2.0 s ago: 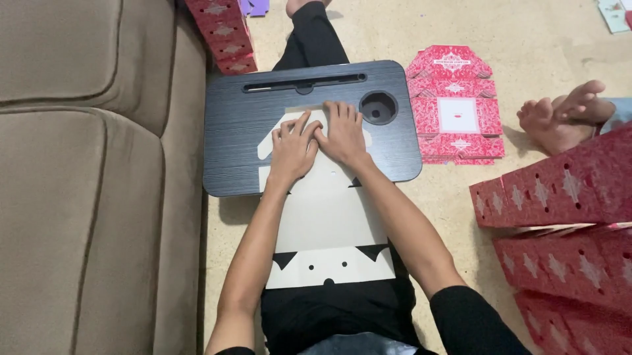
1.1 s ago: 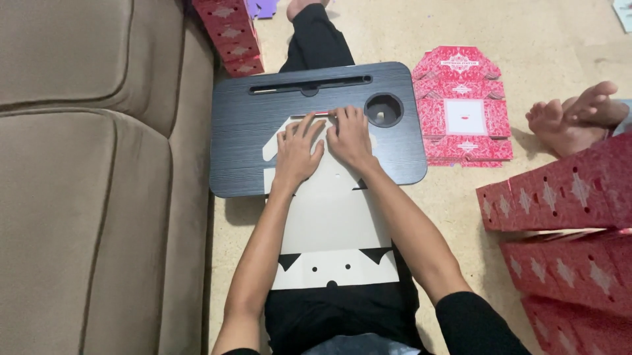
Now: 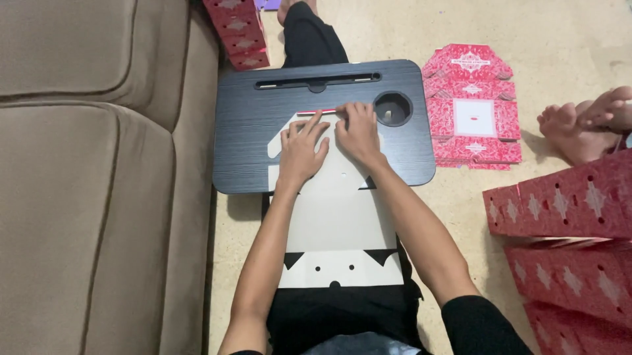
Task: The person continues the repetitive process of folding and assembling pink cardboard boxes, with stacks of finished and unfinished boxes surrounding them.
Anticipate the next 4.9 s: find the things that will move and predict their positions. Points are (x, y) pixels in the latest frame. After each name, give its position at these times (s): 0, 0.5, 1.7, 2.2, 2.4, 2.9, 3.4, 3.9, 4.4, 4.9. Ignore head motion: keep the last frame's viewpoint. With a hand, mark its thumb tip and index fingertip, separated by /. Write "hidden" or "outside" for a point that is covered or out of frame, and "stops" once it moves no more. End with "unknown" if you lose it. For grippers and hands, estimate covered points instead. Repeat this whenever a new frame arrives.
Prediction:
left hand: (327, 140)/(329, 126) (326, 138)/(329, 126) (324, 136)/(315, 118) (323, 136)/(315, 117) (323, 136)/(315, 117) stops

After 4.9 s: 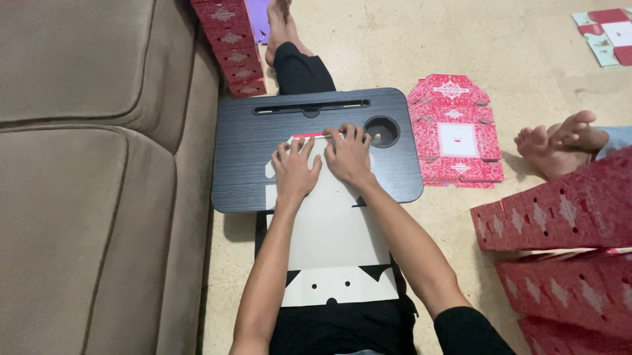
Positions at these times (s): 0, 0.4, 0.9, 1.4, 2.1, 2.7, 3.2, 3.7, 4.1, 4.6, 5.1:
left hand: (317, 158)/(314, 140) (318, 159)/(313, 141) (317, 158)/(313, 140) (317, 159)/(313, 141) (325, 163)/(326, 138) (311, 160)/(303, 127) (315, 160)/(304, 139) stops
right hand: (330, 145)/(325, 135) (330, 145)/(326, 136) (329, 145)/(325, 136) (329, 145)/(324, 137) (327, 145)/(327, 141) (317, 151)/(313, 134) (313, 151)/(302, 134) (320, 151)/(313, 133) (319, 153)/(314, 135) (317, 153)/(311, 134) (318, 150)/(318, 127)

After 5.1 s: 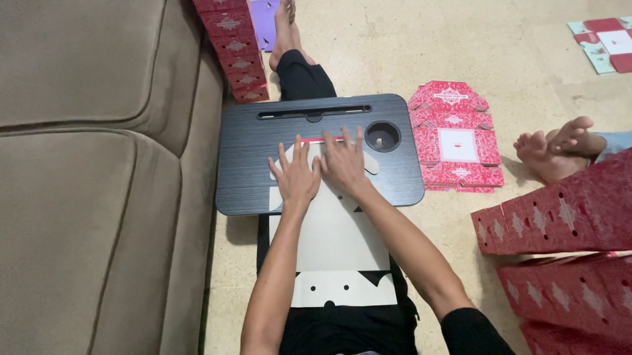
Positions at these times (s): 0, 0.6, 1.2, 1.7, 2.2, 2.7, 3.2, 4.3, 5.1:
left hand: (317, 160)/(308, 144) (310, 157)/(306, 143) (311, 157)/(308, 146) (313, 158)/(307, 145) (310, 160)/(306, 148) (309, 162)/(305, 147) (309, 160)/(304, 145) (309, 159)/(305, 145) (330, 163)/(325, 150)
right hand: (322, 157)/(321, 134) (336, 152)/(335, 138) (330, 154)/(329, 135) (339, 156)/(338, 137) (316, 159)/(313, 139) (306, 159)/(303, 142) (306, 161)/(302, 142) (310, 161)/(308, 143) (360, 171)/(367, 154)

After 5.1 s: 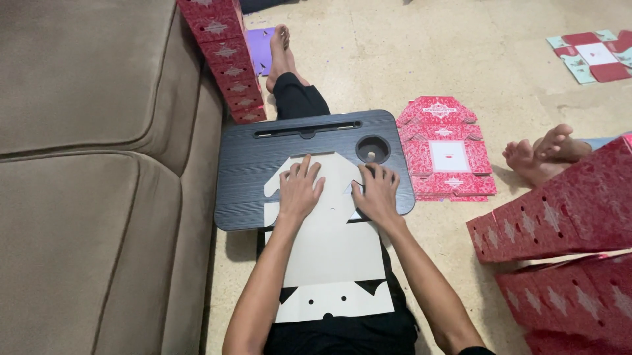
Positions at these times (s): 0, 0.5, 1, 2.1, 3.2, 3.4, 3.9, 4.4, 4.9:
left hand: (324, 178)/(319, 165) (339, 182)/(319, 163) (312, 174)/(319, 164) (319, 176)/(326, 160) (315, 171)/(322, 155) (314, 169)/(321, 153) (316, 170)/(322, 154) (317, 169)/(324, 154) (320, 168)/(328, 153)
right hand: (354, 184)/(360, 168) (349, 178)/(354, 153) (325, 190)/(322, 182) (329, 155)/(333, 143) (331, 174)/(332, 163) (331, 182)/(337, 179) (327, 154)/(334, 150) (333, 172)/(343, 143) (337, 184)/(344, 155)

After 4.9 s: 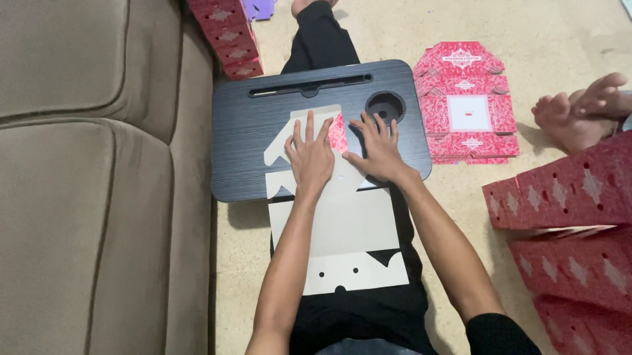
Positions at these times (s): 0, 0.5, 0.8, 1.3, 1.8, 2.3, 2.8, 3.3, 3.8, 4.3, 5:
flat cardboard box blank, pink patterned outside and white inside: (331, 197) (332, 196) (332, 196) (331, 196) (332, 198) (327, 197) (329, 197) (327, 198) (314, 195) stops
left hand: (324, 139)/(332, 121) (325, 139)/(333, 121) (327, 140)/(334, 122) (326, 139)/(333, 121) (328, 139)/(335, 122) (321, 139)/(328, 121) (323, 140)/(328, 122) (324, 141)/(328, 123) (295, 174)/(279, 154) (300, 177)/(266, 152) (298, 152)/(304, 131)
right hand: (342, 155)/(351, 122) (343, 156)/(350, 129) (342, 156)/(351, 129) (340, 153)/(349, 128) (344, 120)/(357, 112) (342, 138)/(344, 117) (341, 139)/(339, 129) (344, 176)/(351, 167) (308, 194)/(306, 170) (326, 175)/(333, 150) (320, 161)/(320, 139)

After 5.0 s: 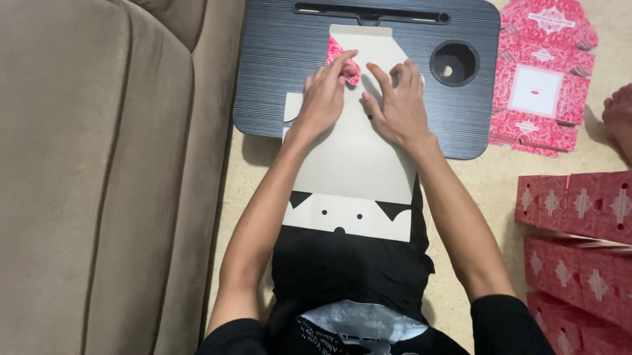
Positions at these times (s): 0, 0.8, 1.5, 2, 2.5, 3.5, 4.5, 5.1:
flat cardboard box blank, pink patterned outside and white inside: (352, 133) (345, 136) (346, 138) (342, 133) (349, 132) (362, 126) (370, 131) (370, 132)
right hand: (364, 94)/(370, 66) (361, 101)/(356, 85) (360, 101)/(355, 84) (360, 99)/(356, 82) (367, 94)/(378, 72) (432, 91)/(432, 92) (336, 69)/(364, 23) (361, 68)/(389, 25)

